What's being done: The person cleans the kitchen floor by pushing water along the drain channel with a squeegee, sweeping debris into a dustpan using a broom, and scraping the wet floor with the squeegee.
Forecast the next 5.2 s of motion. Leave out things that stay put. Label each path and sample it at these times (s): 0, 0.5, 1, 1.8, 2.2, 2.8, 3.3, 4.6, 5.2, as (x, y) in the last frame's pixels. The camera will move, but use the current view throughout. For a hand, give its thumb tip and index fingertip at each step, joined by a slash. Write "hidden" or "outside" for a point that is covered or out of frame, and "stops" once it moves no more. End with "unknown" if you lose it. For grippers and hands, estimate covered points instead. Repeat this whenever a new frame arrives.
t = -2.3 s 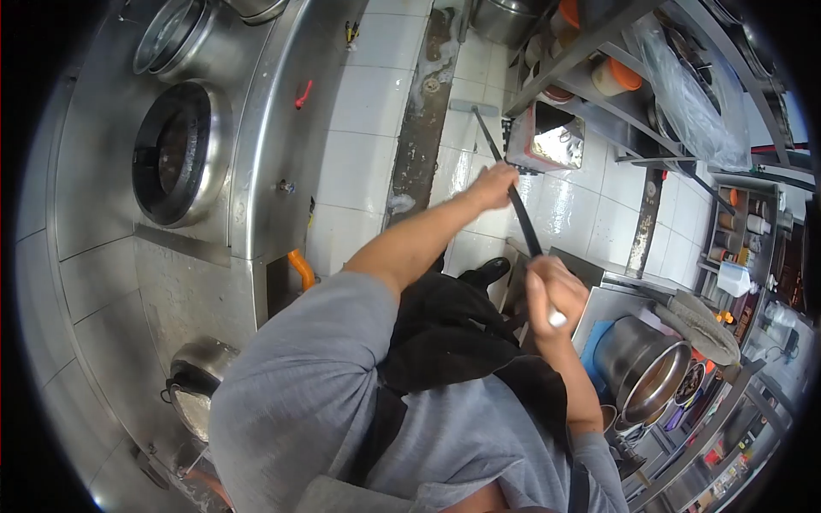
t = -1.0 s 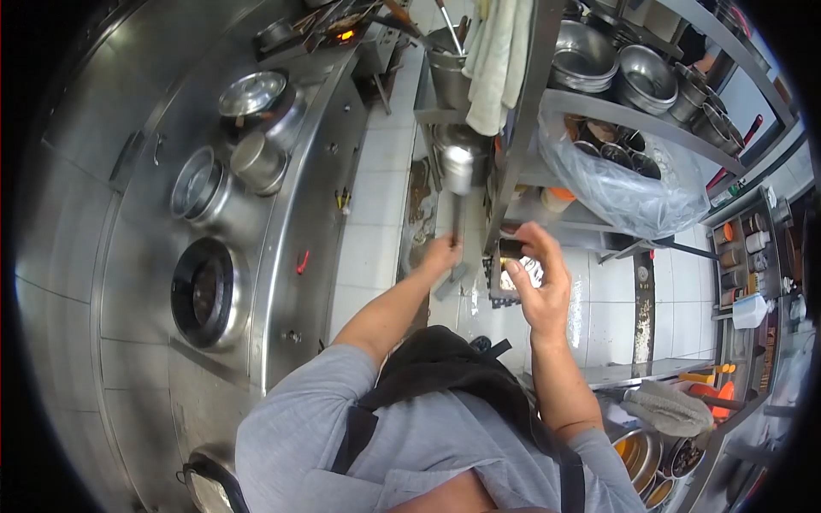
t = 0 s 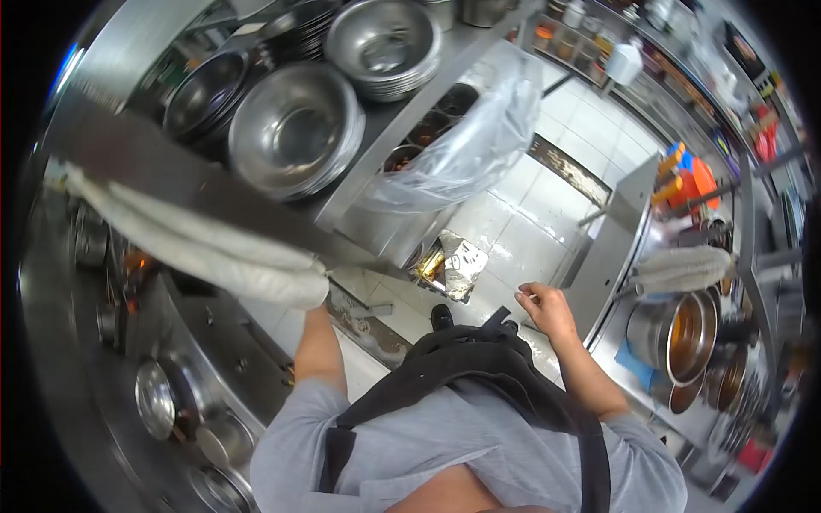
black-handled floor squeegee: (353, 312) (391, 306) (391, 306) hidden hidden hidden hidden hidden hidden
red broom: hidden hidden (536, 36) (536, 36) (528, 21) (541, 12) (568, 20) (609, 7) (606, 17)
blue long-handled dustpan: hidden (549, 89) (549, 89) (549, 89) (549, 89) (549, 89) (549, 89) (524, 85) (524, 87)
left hand: (330, 278)/(324, 273) (390, 298)/(388, 292) (454, 289)/(449, 282) (573, 114)/(565, 111) (532, 29)/(507, 32) (536, 10)/(528, 12) (563, 29)/(561, 27) (564, 91)/(553, 81) (561, 97)/(559, 93)
right hand: (520, 294)/(525, 288) (539, 291)/(541, 288) (611, 255)/(608, 253) (654, 229)/(652, 225) (656, 186)/(653, 186) (642, 143)/(639, 146) (640, 132)/(638, 135) outside outside

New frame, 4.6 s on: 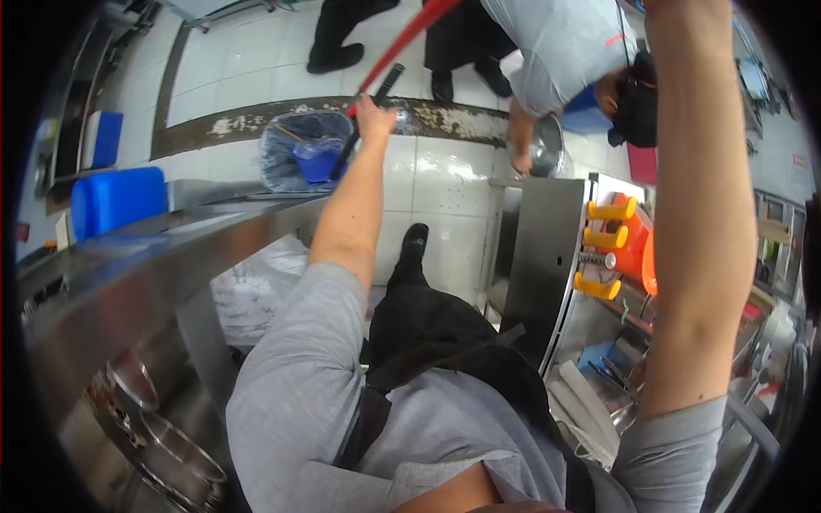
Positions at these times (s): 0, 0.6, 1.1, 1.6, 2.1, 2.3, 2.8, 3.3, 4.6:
red broom: (391, 54) (402, 50) (434, 86) (567, 207) (636, 380) (663, 450) (648, 481) (667, 464) (618, 418)
blue long-handled dustpan: (323, 160) (327, 156) (296, 168) (268, 152) (405, 197) (418, 240) (424, 284) (403, 281) (394, 269)
left hand: (391, 106)/(366, 93) (390, 116)/(385, 105) (409, 143)/(417, 135) (441, 210)/(442, 203) (485, 331)/(490, 322) (493, 335)/(497, 328) (470, 315)/(479, 310) (448, 296)/(456, 290) (417, 266)/(414, 252)

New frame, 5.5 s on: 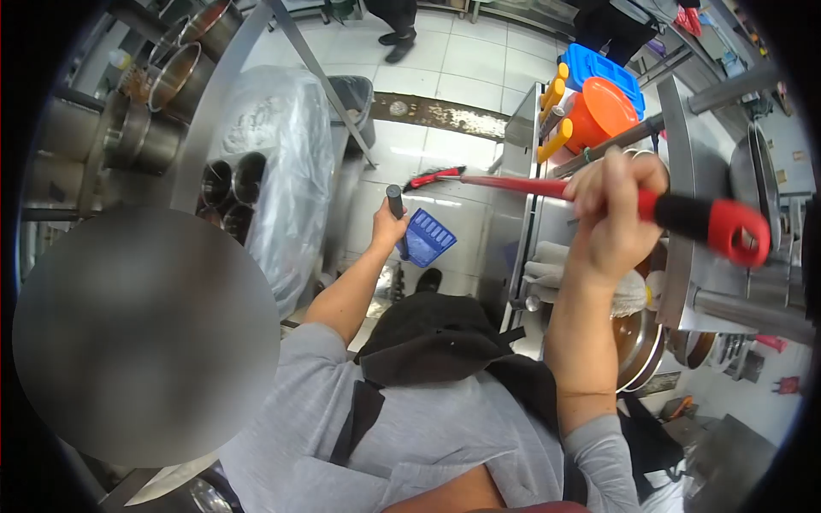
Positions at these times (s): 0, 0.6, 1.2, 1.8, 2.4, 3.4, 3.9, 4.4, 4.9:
red broom: (545, 189) (499, 312) (404, 451) outside (303, 482) (306, 491) (326, 473) stops
blue long-handled dustpan: (425, 239) (433, 283) (403, 403) (363, 439) (352, 442) stops
left hand: (406, 214)/(400, 203) (422, 273)/(413, 267) (396, 411)/(385, 405) (362, 440)/(354, 444) (360, 452)/(364, 456) (308, 436)/(314, 440) (327, 425)/(330, 428) stops
right hand: (622, 155)/(626, 183) (458, 307)/(470, 310) (366, 451)/(395, 448) outside outside outside outside outside outside

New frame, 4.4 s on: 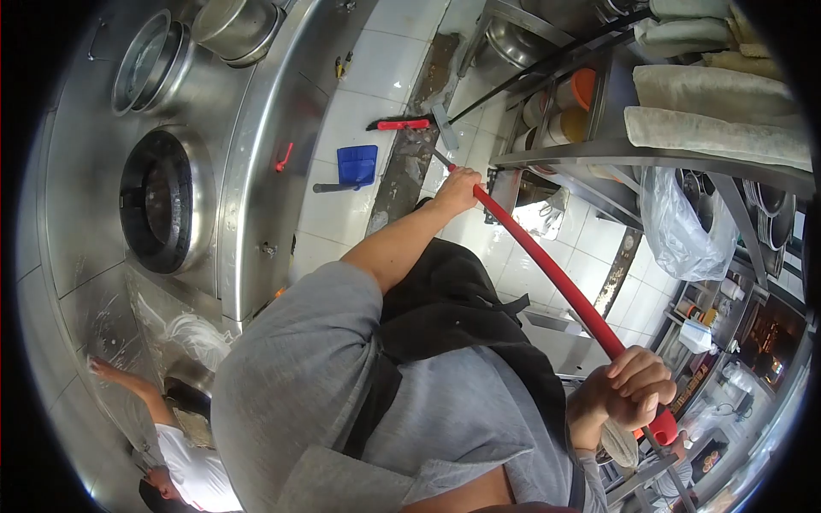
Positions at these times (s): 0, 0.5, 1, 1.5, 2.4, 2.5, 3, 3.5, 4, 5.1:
red broom: (526, 240) (537, 255) (535, 252) (520, 242) (456, 130) (466, 124) (455, 122) (478, 126) (513, 159) (465, 109)
blue long-handled dustpan: (357, 167) (357, 167) (357, 167) (357, 167) (354, 159) (353, 154) (400, 165) (406, 155) (404, 158) (394, 160)
left hand: (483, 183)/(476, 184) (488, 193)/(482, 192) (483, 194)/(477, 195) (480, 188)/(474, 188) (332, 171)/(319, 175) (337, 175)/(331, 173) (380, 169)/(378, 166) (386, 140)/(381, 142) (384, 152)/(378, 153) (376, 161)/(370, 161)
right hand: (652, 399)/(636, 398) (672, 429)/(655, 422) (675, 391)/(657, 395) (655, 402)/(636, 403) (629, 149)/(610, 177) (648, 124)/(629, 158) (592, 136)/(583, 150) (617, 125)/(594, 153) (692, 168)/(668, 196) (613, 107)/(586, 142)

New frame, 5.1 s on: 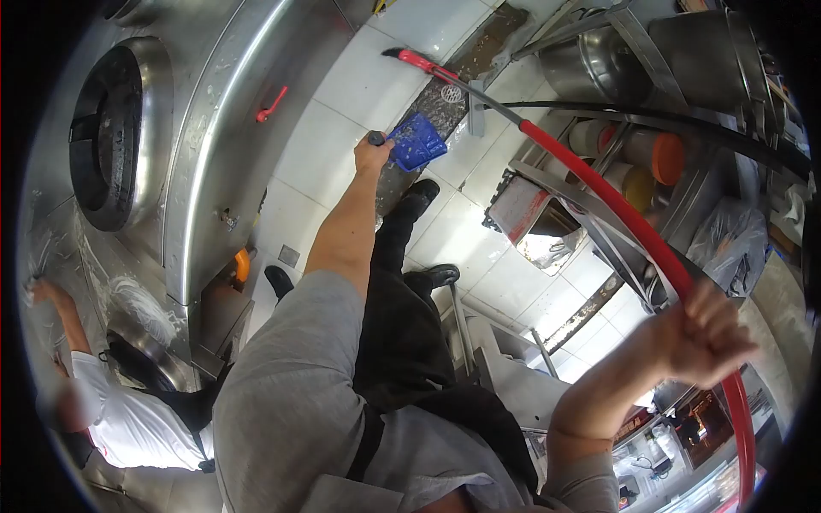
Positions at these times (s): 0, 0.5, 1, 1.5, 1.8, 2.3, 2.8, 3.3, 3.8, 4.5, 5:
red broom: (590, 177) (569, 248) (618, 276) (598, 414) (585, 449) (583, 478) (612, 467) (626, 457) (627, 455) (646, 445) (650, 433)
blue long-handled dustpan: (414, 142) (415, 145) (428, 108) (424, 71) (451, 95) (536, 260) (571, 359) (597, 359) (611, 349) (636, 365) (670, 335)
left hand: (392, 138)/(383, 135) (389, 142)/(381, 137) (372, 138)/(366, 132) (363, 96)/(355, 88) (346, 114)/(339, 103) (498, 286)/(502, 263) (602, 395)/(609, 384) (631, 384)/(635, 377) (651, 374)/(653, 365) (671, 388)/(673, 382) (686, 365)/(681, 365)
right hand: (758, 363)/(712, 362) (756, 406)/(716, 411) unknown

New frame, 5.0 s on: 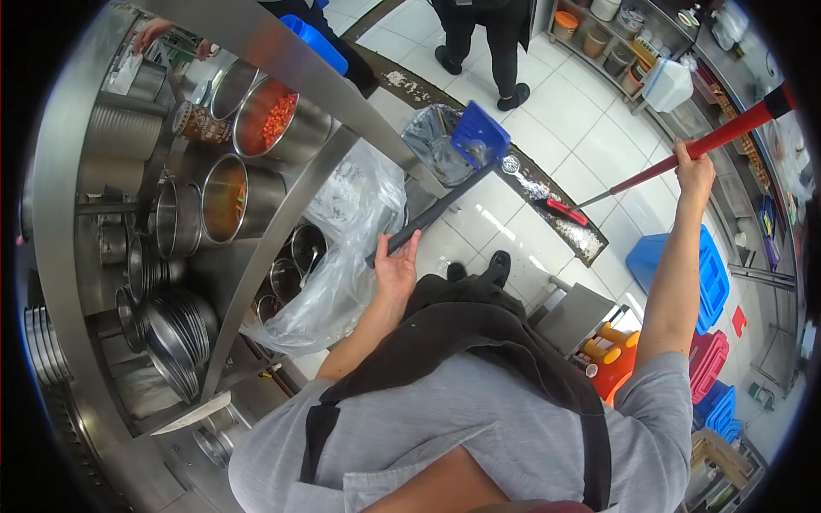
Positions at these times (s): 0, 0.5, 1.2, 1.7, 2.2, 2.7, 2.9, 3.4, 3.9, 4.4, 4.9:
red broom: (648, 174) (637, 172) (660, 186) (665, 176) (659, 166) (521, 72) (449, 69) (360, 62) (409, 81) hidden hidden
blue long-handled dustpan: (478, 137) (475, 130) (536, 202) (499, 211) (490, 210) (490, 210) (490, 210) (490, 210) hidden hidden hidden
left hand: (381, 231)/(394, 232) (370, 232)/(385, 230) (460, 213)/(458, 207) (486, 201)/(487, 193) (471, 211)/(469, 199) (407, 271)/(403, 260) (399, 277)/(394, 268) (401, 318)/(397, 317) (420, 347)/(419, 346) (402, 407)/(406, 405) (390, 431)/(394, 428)
right hand: (677, 135)/(680, 145) (665, 138)/(670, 149) (667, 161)/(665, 171) (670, 155)/(669, 169) (651, 144)/(651, 157) (509, 54)/(513, 48) (436, 61)/(437, 50) (376, 71)/(352, 52) (485, 208)/(478, 202) (377, 316)/(372, 313) (357, 345)/(356, 339)

